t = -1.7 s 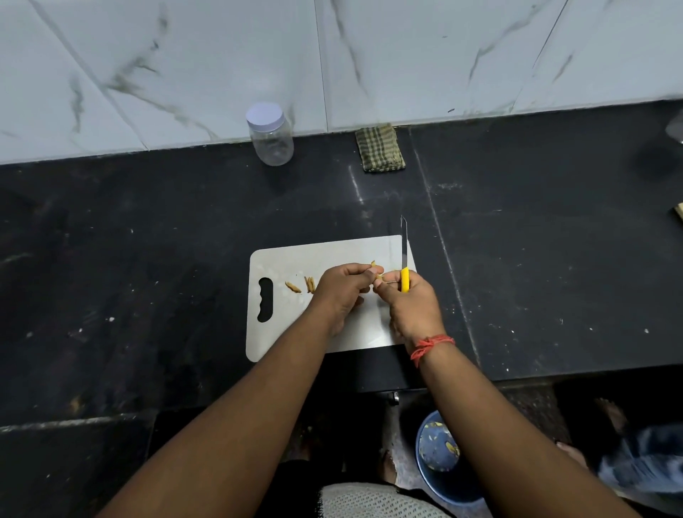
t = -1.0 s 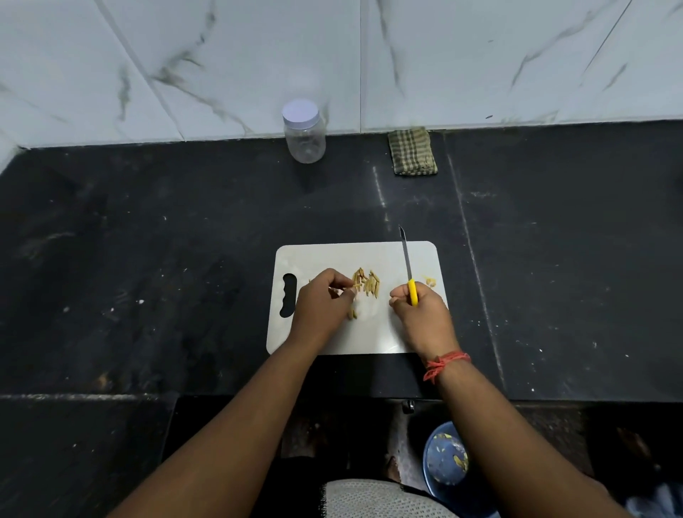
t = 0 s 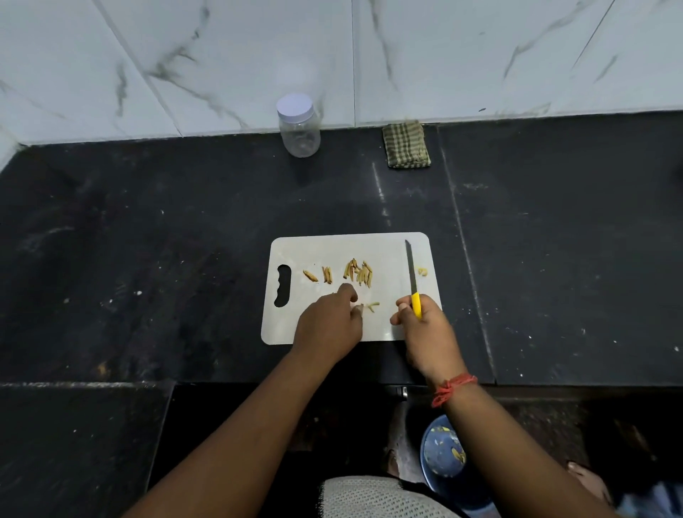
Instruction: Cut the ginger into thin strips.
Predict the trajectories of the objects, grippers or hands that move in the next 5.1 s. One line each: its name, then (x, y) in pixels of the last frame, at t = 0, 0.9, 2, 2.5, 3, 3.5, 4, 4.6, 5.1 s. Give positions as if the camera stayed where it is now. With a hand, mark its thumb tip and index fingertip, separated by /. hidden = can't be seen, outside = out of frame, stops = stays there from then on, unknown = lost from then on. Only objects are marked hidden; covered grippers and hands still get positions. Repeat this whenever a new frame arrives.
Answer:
yellow-handled knife: (415, 296) (396, 350) (432, 313) (416, 325) (405, 334) (409, 332) (394, 331) (370, 336) (357, 339)
left hand: (357, 303)/(353, 292) (362, 317)/(360, 303) (355, 306)/(348, 313) (351, 308)/(348, 312) (361, 304)/(355, 304) (356, 300)/(348, 295) (337, 307)/(333, 296) (327, 310)/(326, 301) (326, 303)/(325, 301)
right hand: (405, 305)/(397, 307) (397, 361)/(398, 367) (430, 324)/(431, 333) (410, 334)/(412, 347) (396, 342)/(402, 355) (402, 339)/(405, 353) (386, 339)/(390, 352) (365, 344)/(372, 357) (361, 347)/(362, 355)

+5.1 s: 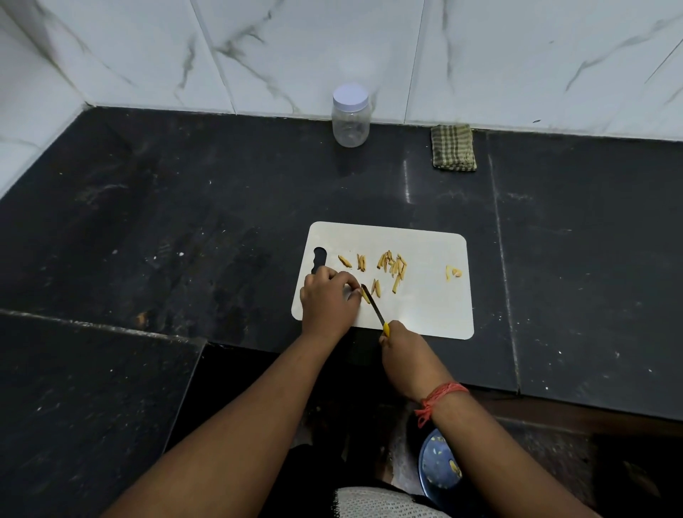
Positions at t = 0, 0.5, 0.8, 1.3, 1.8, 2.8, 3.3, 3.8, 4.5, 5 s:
yellow-handled knife: (385, 327) (387, 328) (386, 329) (375, 327) (380, 339) (380, 330) (382, 338) (384, 345) (402, 332) (407, 321)
left hand: (357, 289)/(357, 287) (357, 284)/(359, 285) (358, 287)/(357, 286) (357, 289)/(354, 287) (357, 288)/(353, 285) (354, 292)/(354, 288) (355, 291)/(354, 288) (356, 290)/(353, 288) (361, 302)/(358, 292) (355, 284)/(352, 282)
right hand: (388, 335)/(388, 342) (389, 338)/(391, 343) (390, 341)/(390, 344) (374, 345)/(372, 335) (366, 375)/(379, 382) (392, 349)/(382, 347) unknown

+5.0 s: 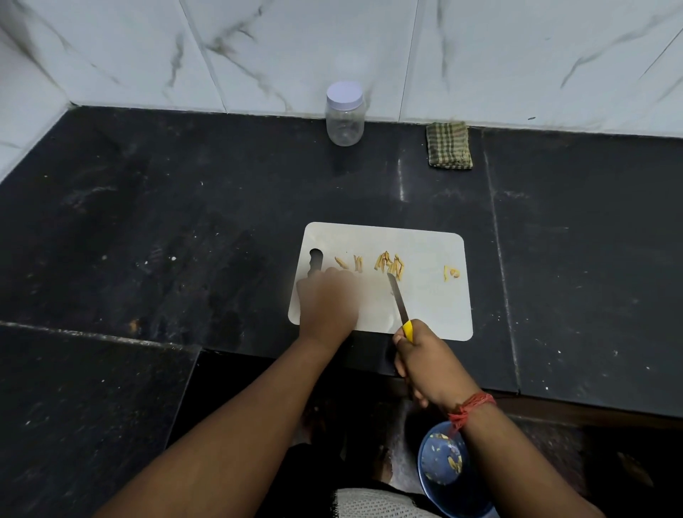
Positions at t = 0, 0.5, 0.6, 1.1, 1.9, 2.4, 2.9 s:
yellow-handled knife: (407, 324) (413, 319) (415, 318) (413, 317) (418, 322) stops
left hand: (353, 286)/(349, 284) (370, 260)/(369, 262) (364, 263)/(366, 262) (356, 285)/(358, 275) (367, 266)/(369, 264) (363, 257)/(371, 249) (348, 258)/(343, 258)
right hand: (398, 332)/(399, 345) (404, 327)/(404, 338) (407, 326)/(407, 338) (405, 325)/(404, 337) (410, 330)/(410, 342) (414, 332)/(414, 344) (408, 331)/(408, 342)

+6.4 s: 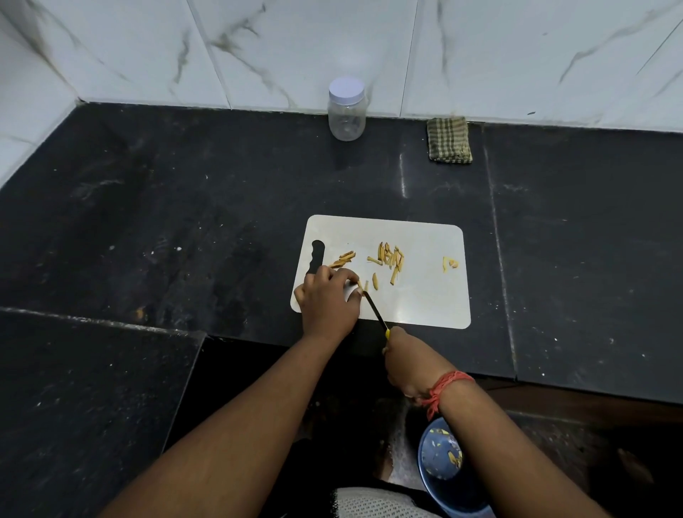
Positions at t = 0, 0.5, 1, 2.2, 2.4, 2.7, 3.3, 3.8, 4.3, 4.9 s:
yellow-handled knife: (387, 331) (392, 336) (392, 329) (422, 313) (422, 309) (415, 304) (414, 313) (410, 314) (394, 311) (388, 311)
narrow ginger slice: (376, 281) (376, 281) (376, 281) (376, 281) (376, 281) (376, 281) (375, 278) (363, 275) stops
left hand: (357, 287)/(355, 279) (354, 288)/(356, 280) (355, 293)/(356, 282) (362, 251)/(361, 252) (360, 252)/(366, 248) (368, 283)/(371, 274) (377, 280)/(374, 270) (357, 279)/(355, 258) (359, 275)/(361, 268) (362, 274)/(363, 269)
right hand: (402, 363)/(416, 385) (382, 347)/(384, 356) (382, 343)/(383, 348) (408, 323)/(410, 333) (409, 317)/(409, 327) (402, 313)/(403, 323) (404, 319)/(404, 335) (399, 321)/(401, 336) (390, 319)/(391, 331) (386, 321)/(385, 326)

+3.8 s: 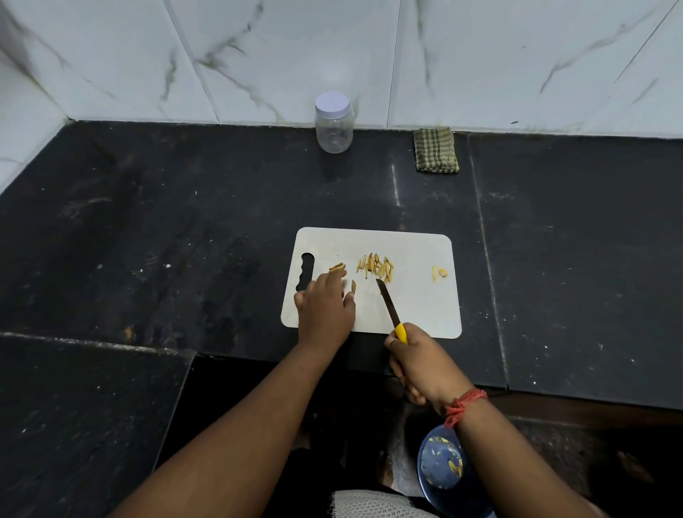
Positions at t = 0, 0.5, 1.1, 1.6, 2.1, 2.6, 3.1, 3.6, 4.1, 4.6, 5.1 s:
yellow-handled knife: (399, 327) (384, 324) (379, 324) (382, 324) (394, 335) (405, 329) (397, 315) (374, 291) (378, 304) (389, 305) (402, 307)
tapered ginger slice: hidden hidden hidden hidden hidden hidden hidden (332, 279) (339, 293) (341, 284) (343, 282)
left hand: (347, 291)/(344, 270) (349, 288)/(351, 281) (352, 287)/(353, 281) (351, 288)/(353, 281) (350, 288)/(351, 279) (356, 274)/(358, 274) (333, 280)/(332, 271) (330, 279)/(322, 284) (332, 292)/(335, 281) (328, 273)/(331, 276) (363, 249)/(371, 251)
right hand: (389, 334)/(391, 349) (380, 332)/(382, 344) (376, 333)/(375, 338) (392, 357)/(408, 372) (394, 348)/(392, 351) (399, 337)/(403, 350) (394, 326)/(395, 337) (369, 299)/(371, 311) (371, 311)/(375, 324) (382, 314)/(383, 325) (394, 315)/(395, 327)

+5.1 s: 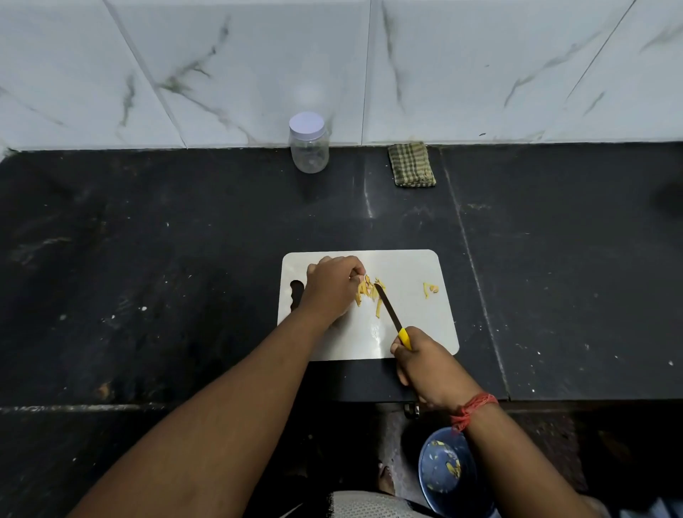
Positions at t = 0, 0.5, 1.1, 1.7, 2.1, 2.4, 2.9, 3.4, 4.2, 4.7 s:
yellow-handled knife: (402, 332) (398, 329) (383, 338) (371, 345) (370, 346) (370, 346) (381, 359) (388, 356) (410, 337) (403, 332)
tapered ginger slice: (337, 308) (338, 305) hidden hidden (345, 310) (344, 310) (352, 317) (361, 315) (376, 312) (376, 312)
left hand: (354, 273)/(363, 274) (329, 309)/(331, 298) (341, 309)/(338, 298) (340, 308)/(342, 304) (340, 308)/(342, 304) (340, 307)/(341, 303) (340, 307)/(342, 305) (338, 313)/(343, 307) (350, 303)/(352, 295) (322, 303)/(324, 300)
right hand: (396, 341)/(398, 353) (392, 338)/(394, 350) (378, 348)/(383, 358) (372, 360)/(374, 362) (377, 363)/(374, 363) (379, 363)/(374, 360) (390, 382)/(387, 378) (377, 367)/(381, 377) (396, 349)/(397, 358) (392, 345)/(391, 353)

